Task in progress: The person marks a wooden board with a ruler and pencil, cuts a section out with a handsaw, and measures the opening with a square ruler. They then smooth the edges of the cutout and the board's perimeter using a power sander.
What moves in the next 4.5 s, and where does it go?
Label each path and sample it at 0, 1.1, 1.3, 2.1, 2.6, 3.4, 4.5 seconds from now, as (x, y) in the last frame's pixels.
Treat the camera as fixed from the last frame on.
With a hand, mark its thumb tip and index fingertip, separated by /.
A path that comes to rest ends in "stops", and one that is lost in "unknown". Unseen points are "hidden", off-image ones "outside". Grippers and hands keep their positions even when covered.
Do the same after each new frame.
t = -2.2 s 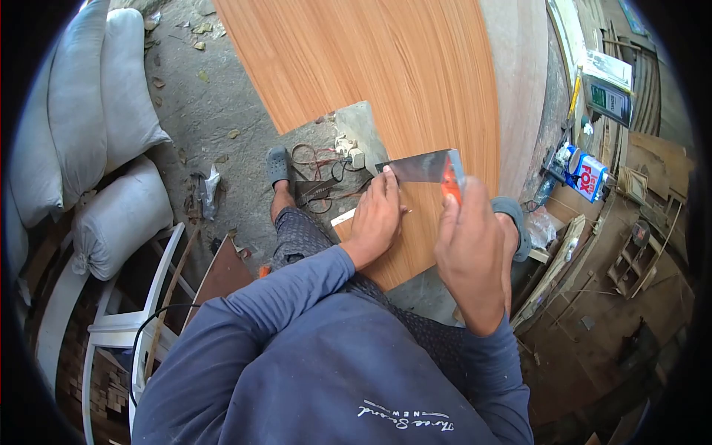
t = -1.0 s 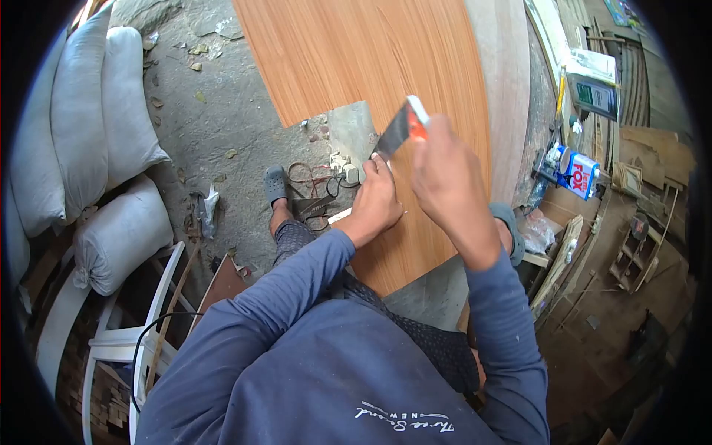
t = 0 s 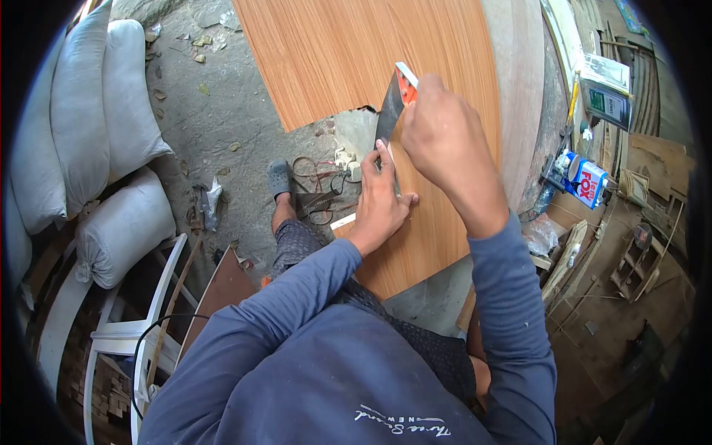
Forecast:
steel try square with orange handle: (397, 100) (430, 191) (429, 191) hidden hidden hidden hidden
left hand: (412, 197)/(378, 142) (375, 207)/(373, 167) (342, 194)/(348, 162) (309, 143)/(298, 136) (274, 142)/(276, 127) (279, 132)/(286, 109) (306, 123)/(311, 77)
right hand: (412, 103)/(424, 103) (441, 212)/(447, 208) (442, 210)/(435, 210) (311, 156)/(348, 133) (293, 119)/(297, 122) (396, 87)/(397, 96) (392, 98)/(429, 106)

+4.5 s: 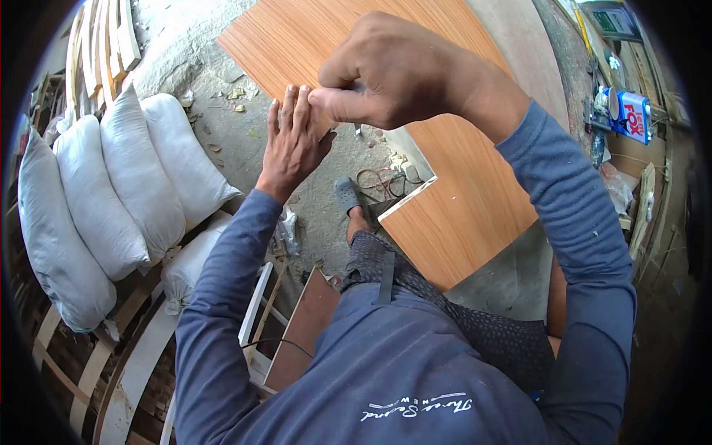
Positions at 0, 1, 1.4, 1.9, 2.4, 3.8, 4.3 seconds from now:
steel try square with orange handle: hidden hidden (413, 40) (403, 56) (424, 42) (404, 210) (416, 264)
left hand: (326, 140)/(313, 103) (327, 136)/(316, 94) (328, 135)/(319, 96) (341, 119)/(341, 69) (347, 116)/(343, 69) (366, 130)/(364, 123) (380, 92)/(385, 87)
right hand: (321, 106)/(364, 96) (364, 73)/(394, 76) (382, 50)/(411, 56) (377, 55)/(409, 60) (400, 43)/(436, 46) (370, 280)/(378, 268) (432, 311)/(420, 300)

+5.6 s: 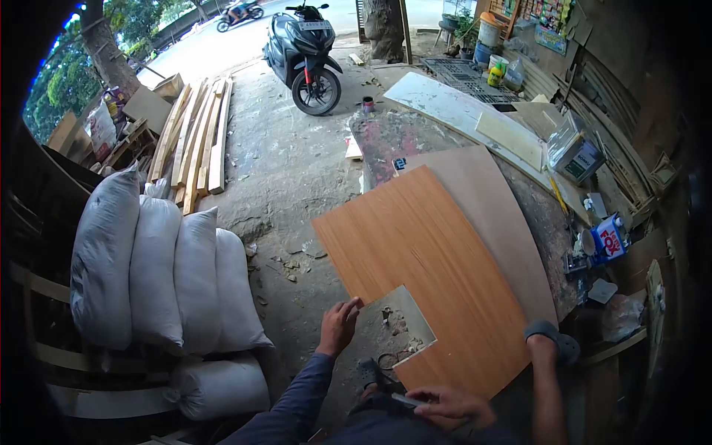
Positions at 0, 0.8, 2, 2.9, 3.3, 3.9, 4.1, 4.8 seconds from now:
steel try square with orange handle: (405, 399) (355, 308) (365, 306) (349, 333) (366, 385) (553, 427) outside (556, 313)
notched wood-grain board: (434, 267) (394, 255) (389, 271) (411, 281) (415, 281) (445, 291) (453, 298) (466, 298)
left hand: (357, 311)/(353, 297) (339, 286)/(371, 291) (361, 286)/(369, 289) (357, 291)/(364, 292) (366, 303)/(356, 281) (429, 358)/(418, 350) (429, 359)/(419, 350) (446, 340)/(433, 334)
right hand: (417, 411)/(408, 397) (359, 304)/(361, 300) (359, 309)/(358, 304) (356, 337)/(353, 332) (387, 394)/(377, 381) outside unknown

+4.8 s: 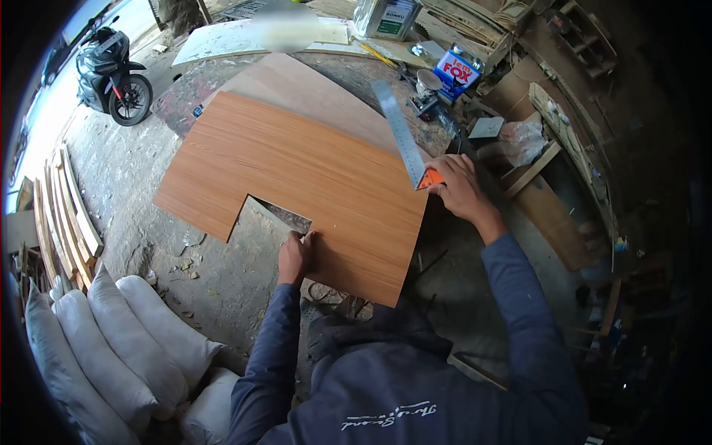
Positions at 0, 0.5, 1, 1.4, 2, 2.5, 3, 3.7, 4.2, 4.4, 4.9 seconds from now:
steel try square with orange handle: (405, 145) (389, 108) (393, 112) stops
notched wood-grain board: (300, 184) (336, 167) (320, 182) (314, 173) (291, 164) (383, 91) (428, 92) (435, 93) stops
angle grinder with sanding disc: (442, 111) (442, 111) (438, 98) (495, 139) (512, 193) (492, 176) (470, 160) (422, 166) stops
left hand: (311, 234)/(298, 236) (439, 276)/(433, 251) (322, 272)/(320, 275) (329, 263)/(322, 261) (237, 206)/(237, 203) (321, 228)/(303, 220) (424, 267)/(397, 221) (446, 268)/(425, 223) (453, 268)/(431, 221) stops
right hand: (429, 186)/(430, 165) (418, 121)/(419, 112) (443, 109)/(443, 109) (503, 139)/(487, 143) (534, 185)/(503, 172) (504, 161)/(484, 173) (475, 167)/(464, 154) (443, 200)/(430, 146) stops

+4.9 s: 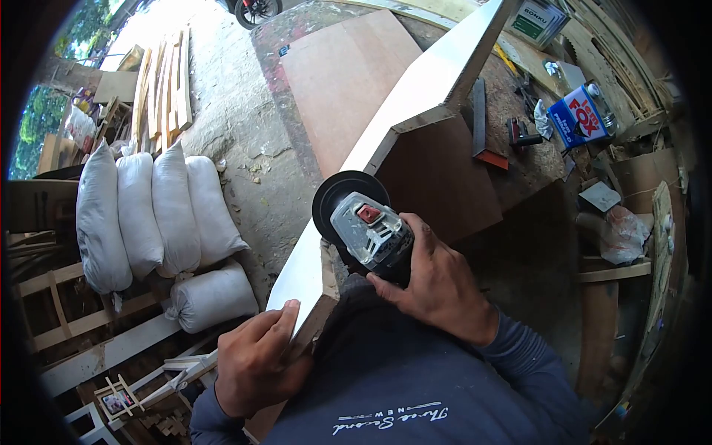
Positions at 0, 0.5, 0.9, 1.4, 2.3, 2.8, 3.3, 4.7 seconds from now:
notched wood-grain board: (392, 150) (397, 143) (407, 127) (406, 130) (397, 137) (341, 155) (297, 152) (376, 225)
angle grinder with sanding disc: (366, 229) (387, 214) (402, 189) (397, 196) (385, 209) (477, 228) (484, 279) (420, 396)
left hand: (304, 351)/(299, 301) (307, 350)/(303, 302) (315, 353)/(309, 306) (318, 355)/(311, 307) (314, 353)/(308, 303) (239, 307)/(235, 277) (188, 179)/(190, 184) (289, 241)/(303, 243)
right hand: (377, 276)/(409, 211) (397, 263)/(431, 198) (403, 241)/(437, 182) (405, 246)/(438, 187) (392, 260)/(424, 193) (462, 268)/(493, 224) (473, 287)/(491, 274) (401, 402)/(427, 391)

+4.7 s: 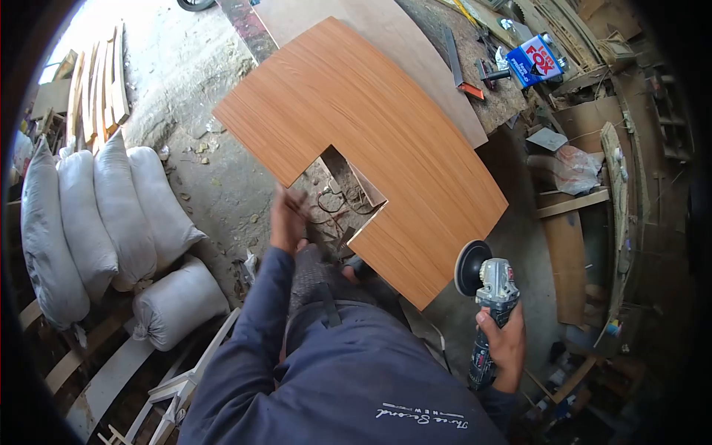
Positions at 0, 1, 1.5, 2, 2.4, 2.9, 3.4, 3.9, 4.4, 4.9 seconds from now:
notched wood-grain board: (378, 150) (448, 75) (628, 129) hidden hidden (102, 401) hidden hidden hidden hidden
angle grinder with sanding disc: (494, 300) (527, 325) (539, 310) (514, 284) (456, 265) (375, 216) (369, 233) (372, 261) (365, 231) (348, 172)
left hand: (280, 185)/(295, 185) (294, 3)/(322, 29) unknown
right hand: (481, 314)/(496, 294) (525, 328)/(528, 320) (536, 317)/(536, 309) (508, 307)/(513, 281) (437, 314)/(473, 253) (339, 261)/(414, 192) (325, 256)/(396, 197) (323, 259)/(401, 193) (336, 236)/(411, 181) (340, 248)/(415, 186)

